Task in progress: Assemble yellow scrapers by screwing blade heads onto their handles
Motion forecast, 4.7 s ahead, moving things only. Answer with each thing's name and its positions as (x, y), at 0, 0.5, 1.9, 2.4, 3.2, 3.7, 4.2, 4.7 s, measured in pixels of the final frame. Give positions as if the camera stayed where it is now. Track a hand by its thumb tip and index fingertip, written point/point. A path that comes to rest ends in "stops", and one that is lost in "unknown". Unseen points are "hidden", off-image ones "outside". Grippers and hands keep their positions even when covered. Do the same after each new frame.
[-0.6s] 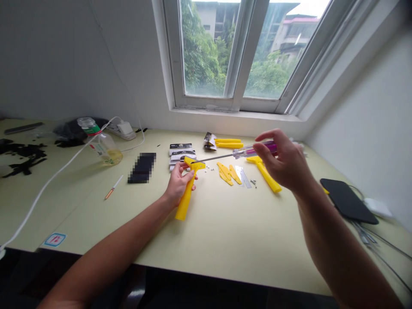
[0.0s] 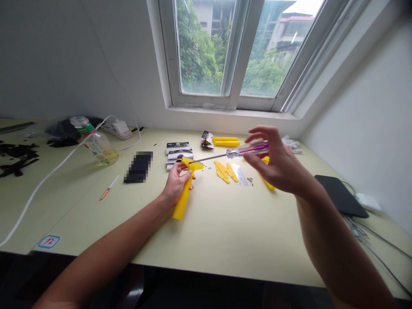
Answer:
yellow scraper with fitted blade: (185, 191) (184, 190) (184, 188) (183, 188) (175, 173) (180, 175) (178, 176) (170, 154)
screwdriver with clear purple handle: (235, 153) (235, 151) (234, 153) (233, 153) (220, 180) (209, 194) stops
black and white card sleeve: (178, 145) (178, 145) (178, 145) (178, 145) (178, 145) (178, 145) (178, 145) (199, 149)
left hand: (195, 170)/(188, 166) (194, 169)/(187, 166) (193, 168)/(186, 165) (193, 167)/(186, 164) (174, 158)/(169, 152) (184, 162)/(174, 159) (183, 161)/(172, 159) (171, 140)/(163, 137)
right hand: (246, 154)/(248, 136) (247, 149)/(250, 131) (245, 149)/(247, 132) (244, 153)/(246, 137) (236, 187)/(231, 180) (211, 178)/(209, 179) (187, 155)/(191, 155) (210, 144)/(212, 151)

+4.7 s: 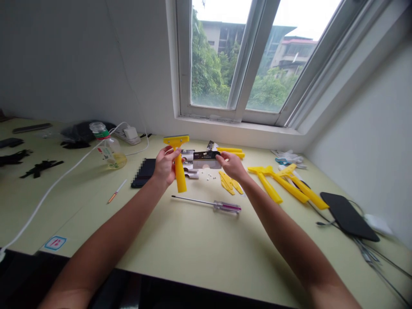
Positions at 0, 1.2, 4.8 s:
yellow scraper with fitted blade: (178, 163) (194, 152) (227, 149)
black and white card sleeve: (207, 160) (205, 171) (215, 151)
left hand: (181, 150)/(173, 147) (195, 136)/(192, 137) unknown
right hand: (217, 155)/(219, 162) (214, 167)/(216, 164) (246, 187)/(250, 190)

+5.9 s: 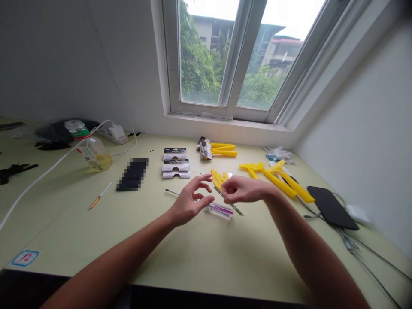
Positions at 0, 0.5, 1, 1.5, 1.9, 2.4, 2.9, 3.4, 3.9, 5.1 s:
metal scraper blade: (229, 202) (218, 198) (201, 174) (191, 163) (194, 164) (196, 166) (197, 166) (203, 174) (209, 168) (203, 173)
yellow scraper handle: (254, 173) (254, 173) (261, 174) (211, 188) (210, 190) (213, 192) (213, 196) (209, 211) (198, 210) (196, 214)
left hand: (214, 198)/(214, 178) (210, 194)/(210, 183) (195, 177)/(191, 170) (186, 169)/(181, 164) (188, 170)/(184, 163) (188, 173)/(185, 171) (190, 172)/(189, 172) (195, 175)/(196, 173) (210, 193)/(211, 192) (211, 198)/(213, 196)
right hand: (229, 201)/(232, 201) (226, 189)/(229, 189) (256, 173)/(254, 174) (210, 187)/(209, 186) (210, 190)/(208, 188) (213, 191)/(207, 189) (210, 191)/(205, 192) (212, 171)/(212, 176) (218, 169)/(222, 176) (215, 174)/(224, 180)

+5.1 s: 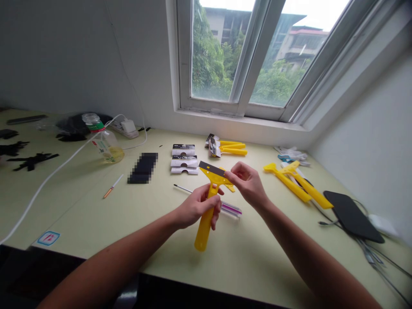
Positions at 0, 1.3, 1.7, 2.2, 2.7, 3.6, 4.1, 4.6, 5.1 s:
metal scraper blade: (213, 170) (208, 182) (213, 187) (213, 187) (211, 187) (212, 186) (213, 184) (217, 179) (233, 166)
yellow scraper handle: (207, 212) (191, 222) (191, 224) (191, 225) (190, 224) (191, 224) (193, 222) (197, 221) (200, 222)
left hand: (221, 196)/(223, 195) (215, 183)/(212, 194) (217, 187)/(213, 201) (218, 188)/(215, 198) (216, 187)/(213, 198) (215, 185)/(214, 199) (213, 187)/(214, 196) (215, 187)/(215, 196) (212, 183)/(217, 193)
right hand: (226, 172)/(234, 178) (217, 187)/(225, 194) (216, 186)/(218, 193) (218, 187)/(216, 191) (217, 188)/(214, 189) (217, 188)/(216, 191) (217, 184)/(218, 188) (222, 179)/(221, 183) (235, 164)/(235, 169)

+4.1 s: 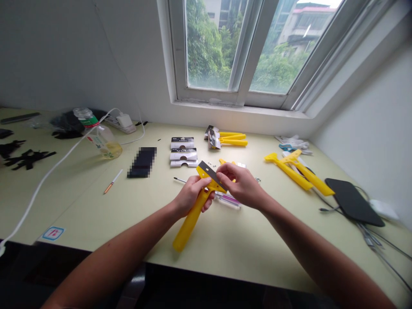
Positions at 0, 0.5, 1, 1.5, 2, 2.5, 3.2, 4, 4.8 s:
metal scraper blade: (213, 175) (216, 170) (233, 156) (219, 171) (213, 174) (212, 175) (209, 173) (212, 176) (213, 178)
yellow scraper handle: (194, 213) (197, 211) (200, 213) (202, 213) (199, 213) (196, 215) (194, 212) (196, 214) (196, 216)
yellow clamp plate: hidden hidden (238, 172) (238, 172) (238, 172) (238, 172) (238, 172) (237, 170) (244, 159)
left hand: (213, 178)/(214, 187) (214, 178)/(216, 187) (212, 174)/(217, 184) (214, 175)/(220, 183) (217, 176)/(218, 184) (214, 175)/(217, 187) (210, 170)/(209, 185) (213, 173)/(212, 187) (212, 175)/(212, 190)
right hand: (217, 175)/(218, 179) (221, 170)/(221, 174) (235, 154)/(235, 160) (223, 168)/(222, 172) (220, 174)/(220, 178) (218, 176)/(218, 179) (248, 161)/(245, 163) (239, 175)/(240, 172) (249, 162)/(243, 155)

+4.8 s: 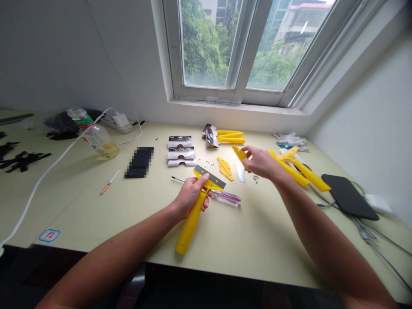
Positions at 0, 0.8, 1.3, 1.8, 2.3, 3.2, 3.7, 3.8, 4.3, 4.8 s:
metal scraper blade: (210, 177) (212, 178) (214, 179) (214, 177) (213, 175) (210, 171) (211, 172) (211, 172) (212, 172) (207, 169)
yellow clamp plate: (241, 157) (238, 159) (240, 161) (226, 167) (213, 177) (213, 179) (215, 180) (215, 180) (213, 178) (205, 173)
left hand: (209, 173)/(209, 188) (208, 174)/(213, 187) (211, 176)/(214, 188) (211, 178)/(215, 185) (211, 182)/(216, 185) (214, 178)/(216, 189) (218, 181)/(216, 190) (218, 182)/(216, 192) (216, 180)/(214, 190) (210, 174)/(207, 183)
right hand: (246, 160)/(240, 153) (239, 164)/(232, 143) (241, 160)/(236, 145) (229, 168)/(229, 164) (217, 178)/(213, 173) (215, 180)/(218, 181) (217, 177)/(216, 180) (217, 177)/(216, 180) (216, 173)/(216, 178) (209, 166)/(206, 169)

